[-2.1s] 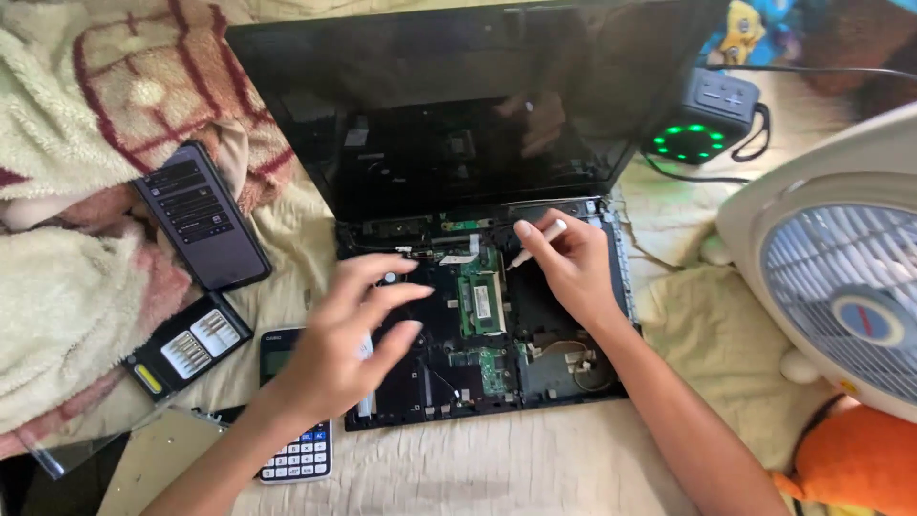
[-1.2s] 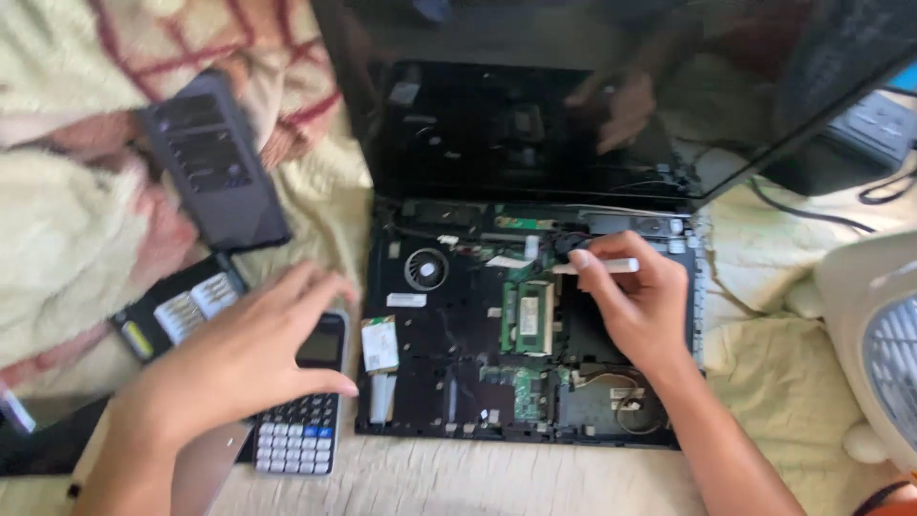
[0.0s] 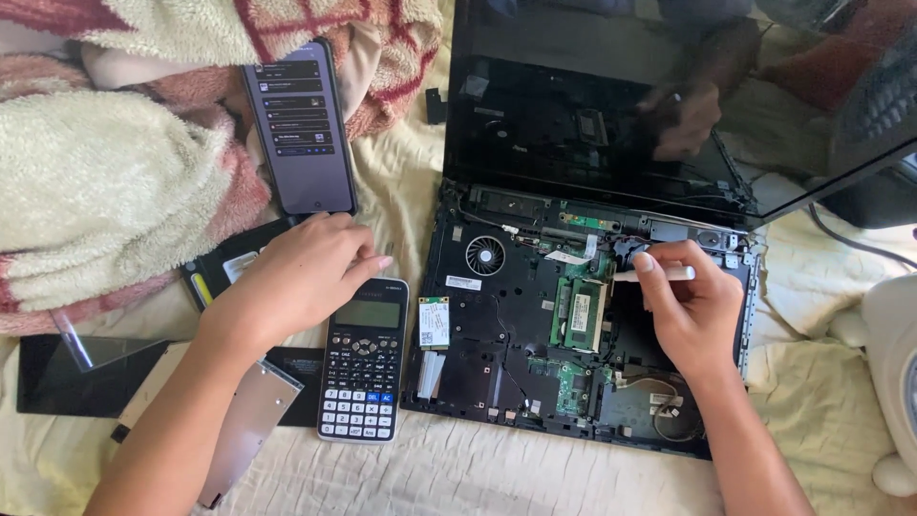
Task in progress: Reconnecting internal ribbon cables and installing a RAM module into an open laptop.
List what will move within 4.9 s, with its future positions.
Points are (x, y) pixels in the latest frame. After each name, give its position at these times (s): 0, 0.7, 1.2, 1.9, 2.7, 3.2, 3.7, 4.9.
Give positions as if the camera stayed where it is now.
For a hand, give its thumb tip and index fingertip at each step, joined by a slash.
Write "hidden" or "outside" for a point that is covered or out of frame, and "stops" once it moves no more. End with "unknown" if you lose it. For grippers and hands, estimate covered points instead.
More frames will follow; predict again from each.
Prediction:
left hand: (378, 263)/(364, 269) (390, 251)/(358, 261) (393, 246)/(361, 253) (483, 339)/(499, 271) stops

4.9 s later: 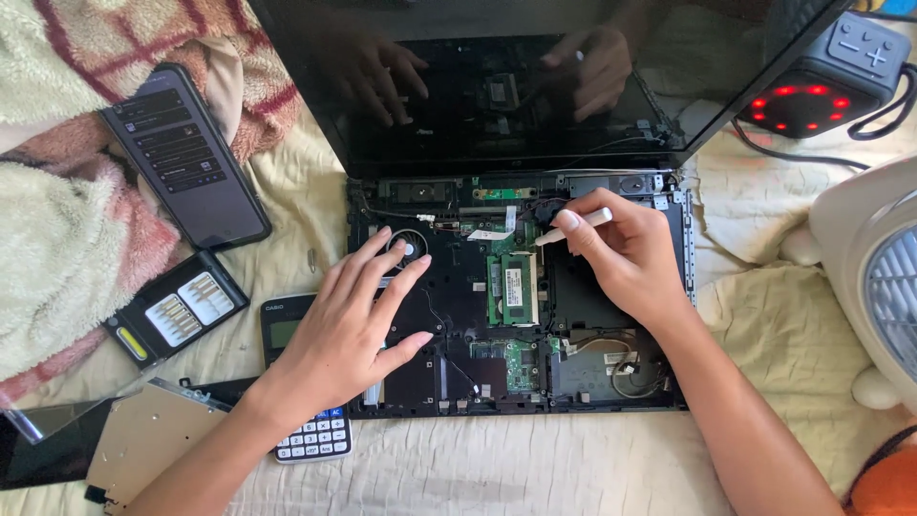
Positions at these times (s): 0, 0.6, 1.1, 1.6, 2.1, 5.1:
white precision screwdriver: (575, 226) (574, 227) (573, 228) (574, 228) (630, 260) hidden
left hand: (430, 334)/(428, 260) (432, 334)/(427, 253) (436, 334)/(403, 250) (433, 327)/(411, 251) (429, 318)/(415, 248) (412, 304)/(400, 253)
right hand: (561, 217)/(559, 229) (561, 217)/(559, 230) (559, 218)/(560, 232) (560, 217)/(562, 228) (575, 272)/(590, 274) unknown

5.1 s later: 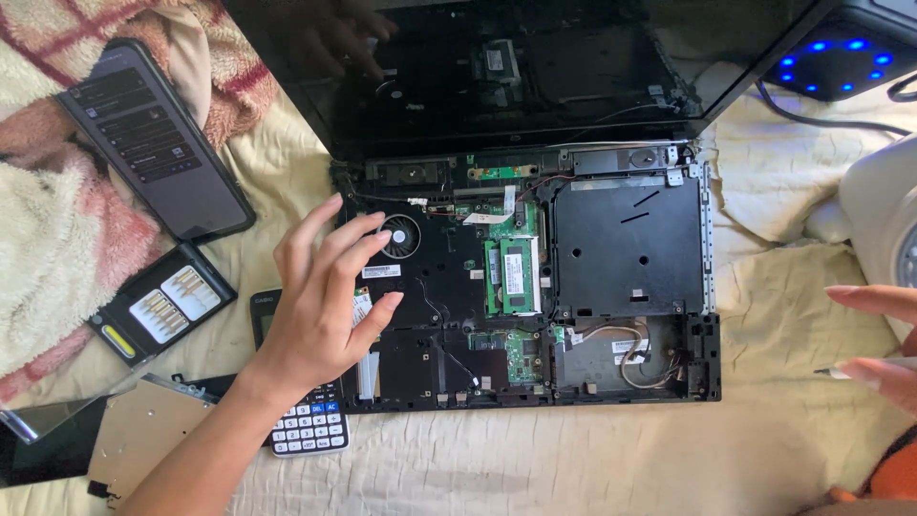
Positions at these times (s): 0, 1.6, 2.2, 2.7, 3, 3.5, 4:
white precision screwdriver: hidden (875, 370) (866, 389) (774, 330) (720, 308) hidden hidden
left hand: (401, 293)/(387, 238) (398, 294)/(393, 240) (397, 292)/(388, 237) (383, 311)/(379, 278) (388, 300)/(384, 262) (399, 299)/(404, 265) (403, 296)/(412, 251)

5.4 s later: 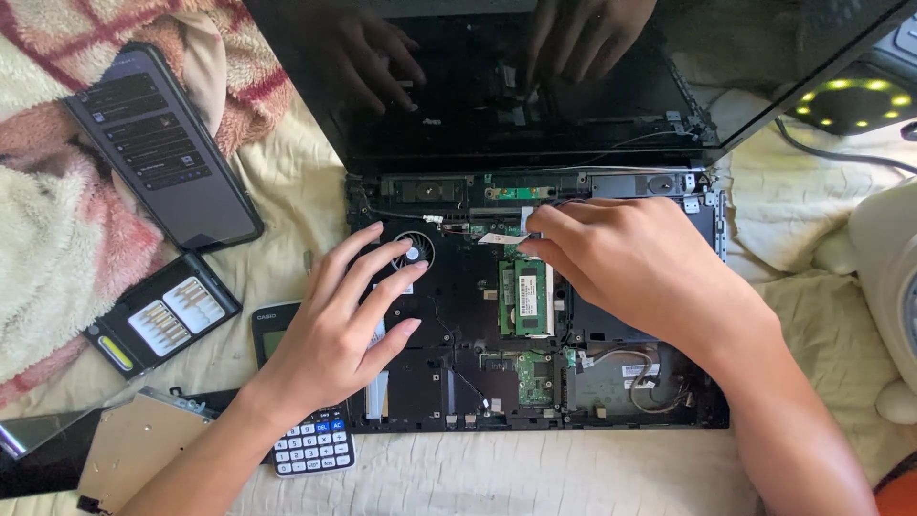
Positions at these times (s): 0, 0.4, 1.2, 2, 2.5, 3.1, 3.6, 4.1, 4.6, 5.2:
right hand: (536, 247)/(556, 242) (539, 247)/(558, 242) (543, 243)/(534, 216) (540, 248)/(523, 205) (550, 247)/(518, 205) (542, 250)/(550, 240) (546, 245)/(520, 213) (545, 238)/(536, 201) (541, 243)/(564, 237) (540, 244)/(520, 206)

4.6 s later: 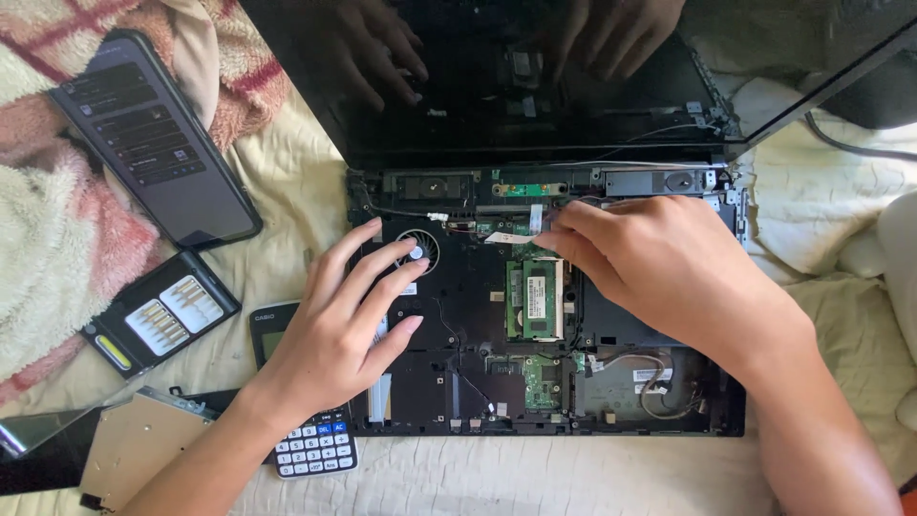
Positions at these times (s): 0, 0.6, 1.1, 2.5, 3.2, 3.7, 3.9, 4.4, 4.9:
left hand: (419, 316)/(423, 264) (419, 316)/(423, 265) (421, 322)/(428, 270) (415, 321)/(424, 271) (373, 383)/(360, 308) (370, 380)/(339, 331) (369, 379)/(340, 338) (374, 365)/(359, 324) (454, 406)/(478, 336)
right hand: (552, 243)/(576, 237) (552, 245)/(530, 204) (554, 241)/(505, 198) (566, 251)/(537, 204) (555, 252)/(538, 218) (547, 256)/(539, 228) (546, 254)/(533, 221) (550, 245)/(541, 215) (551, 240)/(531, 201)

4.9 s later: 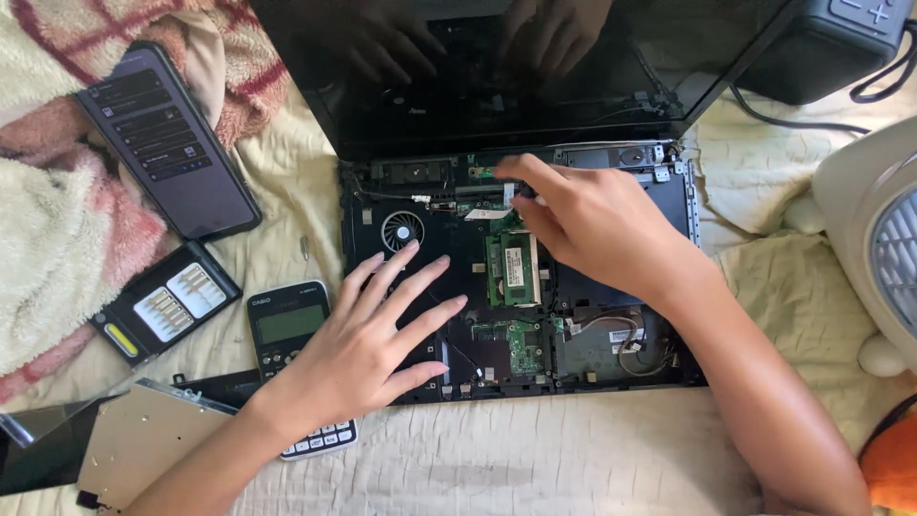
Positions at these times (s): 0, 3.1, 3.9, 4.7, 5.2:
white precision screwdriver: hidden hidden (556, 206) (560, 224) (555, 226)
left hand: (445, 368)/(462, 297) outside (562, 357)/(542, 274) (557, 353)/(535, 275) (551, 348)/(532, 277)
right hand: (522, 205)/(502, 172) (523, 225)/(499, 190) (536, 207)/(543, 206) (542, 224)/(539, 218) (536, 229)/(531, 220)

